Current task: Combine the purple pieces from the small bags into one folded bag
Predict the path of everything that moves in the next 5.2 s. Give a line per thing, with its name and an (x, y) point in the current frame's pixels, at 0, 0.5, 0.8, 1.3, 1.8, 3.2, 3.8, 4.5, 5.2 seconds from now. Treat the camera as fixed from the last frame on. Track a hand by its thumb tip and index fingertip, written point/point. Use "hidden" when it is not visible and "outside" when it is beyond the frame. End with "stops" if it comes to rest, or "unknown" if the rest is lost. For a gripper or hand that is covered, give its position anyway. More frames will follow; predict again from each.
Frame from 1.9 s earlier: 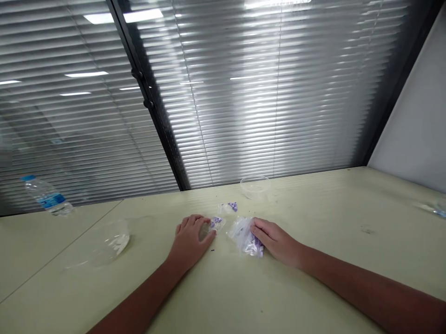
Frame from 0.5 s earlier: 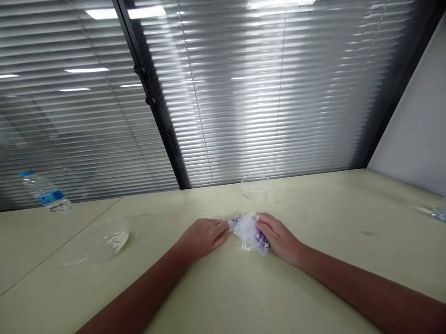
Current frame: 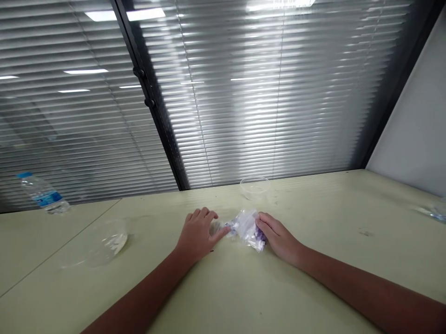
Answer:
bunch of small clear bags with purple pieces: (250, 230) (247, 235) (247, 241) (245, 240) (246, 240) (253, 248) (248, 235) (241, 230) (239, 234)
left hand: (228, 228)/(219, 220) (229, 236)/(225, 221) (226, 230)/(225, 224) (227, 235)/(223, 227) (229, 239)/(226, 238) (239, 227)/(234, 218) (243, 239)/(235, 236) (243, 241)/(237, 239) (245, 244)/(238, 229)
right hand: (257, 219)/(260, 231) (253, 223)/(260, 236) (251, 228)/(261, 241) (251, 229)/(258, 241) (251, 231)/(256, 239) (251, 233)/(252, 238) (254, 235)/(256, 235) (249, 238)/(249, 223) (252, 240)/(242, 229)

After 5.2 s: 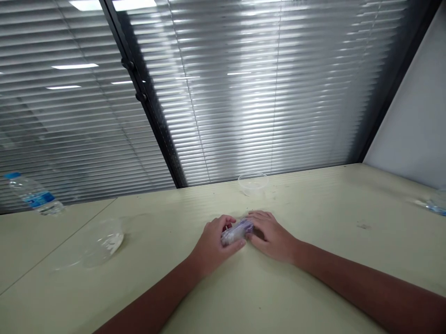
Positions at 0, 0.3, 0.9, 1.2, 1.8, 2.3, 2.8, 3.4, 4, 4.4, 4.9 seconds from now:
bunch of small clear bags with purple pieces: (237, 231) (238, 235) (243, 239) (246, 225) (245, 224) (243, 223) (243, 223) (246, 225) (248, 231) (247, 231) (245, 226)
left hand: (243, 241)/(235, 226) (243, 240)/(232, 238) (246, 249)/(238, 244) (238, 237)/(233, 234) (235, 230)/(234, 235) (235, 231)/(235, 231) (234, 231)/(231, 235) (237, 232)/(232, 237) (240, 237)/(237, 235) (238, 236)/(236, 236) (238, 234)/(233, 234)
right hand: (250, 237)/(240, 226) (254, 241)/(241, 229) (255, 241)/(250, 238) (258, 229)/(254, 226) (255, 233)/(247, 218) (253, 231)/(246, 220) (255, 229)/(254, 227) (251, 234)/(248, 217) (250, 234)/(251, 230) (250, 237)/(251, 231) (253, 230)/(253, 222)

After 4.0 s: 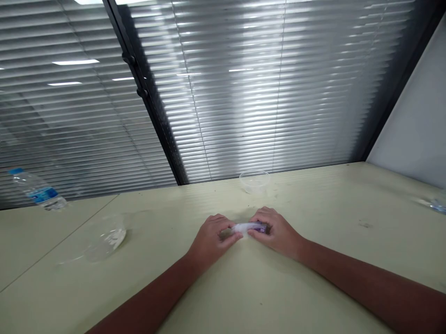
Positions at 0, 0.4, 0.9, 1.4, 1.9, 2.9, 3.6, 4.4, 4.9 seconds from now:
right hand: (251, 231)/(252, 228) (250, 234)/(252, 228) (254, 227)/(254, 220) (255, 229)/(253, 221) (256, 232)/(250, 217) (253, 226)/(260, 225) (255, 224)/(256, 225) (253, 224)/(257, 223) (251, 235)/(247, 217)

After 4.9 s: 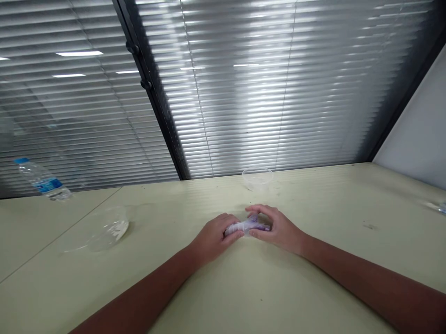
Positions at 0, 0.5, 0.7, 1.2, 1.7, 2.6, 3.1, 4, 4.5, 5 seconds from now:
bunch of small clear bags with purple pieces: (246, 225) (250, 217) stops
left hand: (242, 232)/(239, 233) (233, 222)/(233, 219) (233, 222)/(230, 223) (230, 218)/(231, 224) (231, 221)/(231, 222) (230, 220)/(230, 219) (235, 221)/(238, 219) (237, 224)/(232, 219) (227, 221)/(228, 219) (232, 221)/(235, 221)
right hand: (252, 232)/(249, 213) (256, 219)/(257, 220) stops

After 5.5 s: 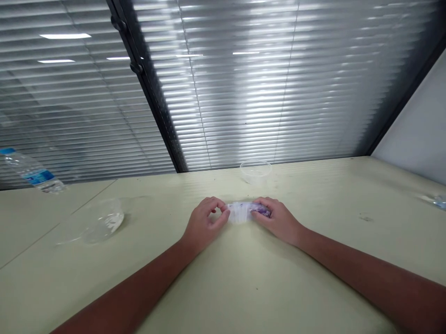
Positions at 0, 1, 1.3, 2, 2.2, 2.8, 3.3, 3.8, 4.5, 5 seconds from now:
left hand: (226, 212)/(224, 215) (225, 210)/(225, 213) (223, 210)/(224, 210) (221, 211)/(223, 210) (219, 209)/(217, 209) (226, 212)/(230, 210) (223, 213)/(226, 214) (223, 215)/(225, 211) (224, 212)/(222, 211) (229, 218)/(222, 199)

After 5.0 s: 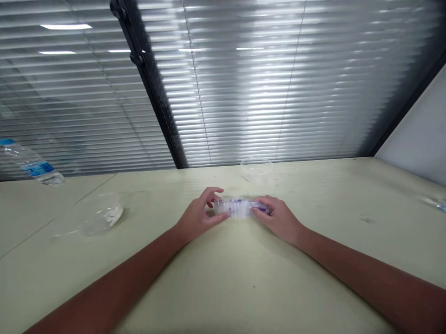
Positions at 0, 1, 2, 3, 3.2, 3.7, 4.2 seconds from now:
left hand: (228, 215)/(221, 196) (230, 215)/(228, 210) (232, 214)/(228, 212) (234, 219)/(227, 212) (233, 217)/(227, 212) stops
right hand: (254, 209)/(249, 207) (254, 210)/(249, 207) (256, 215)/(249, 206) (258, 214)/(260, 212) (257, 215)/(259, 210) (255, 214)/(259, 204) (257, 211)/(259, 211)

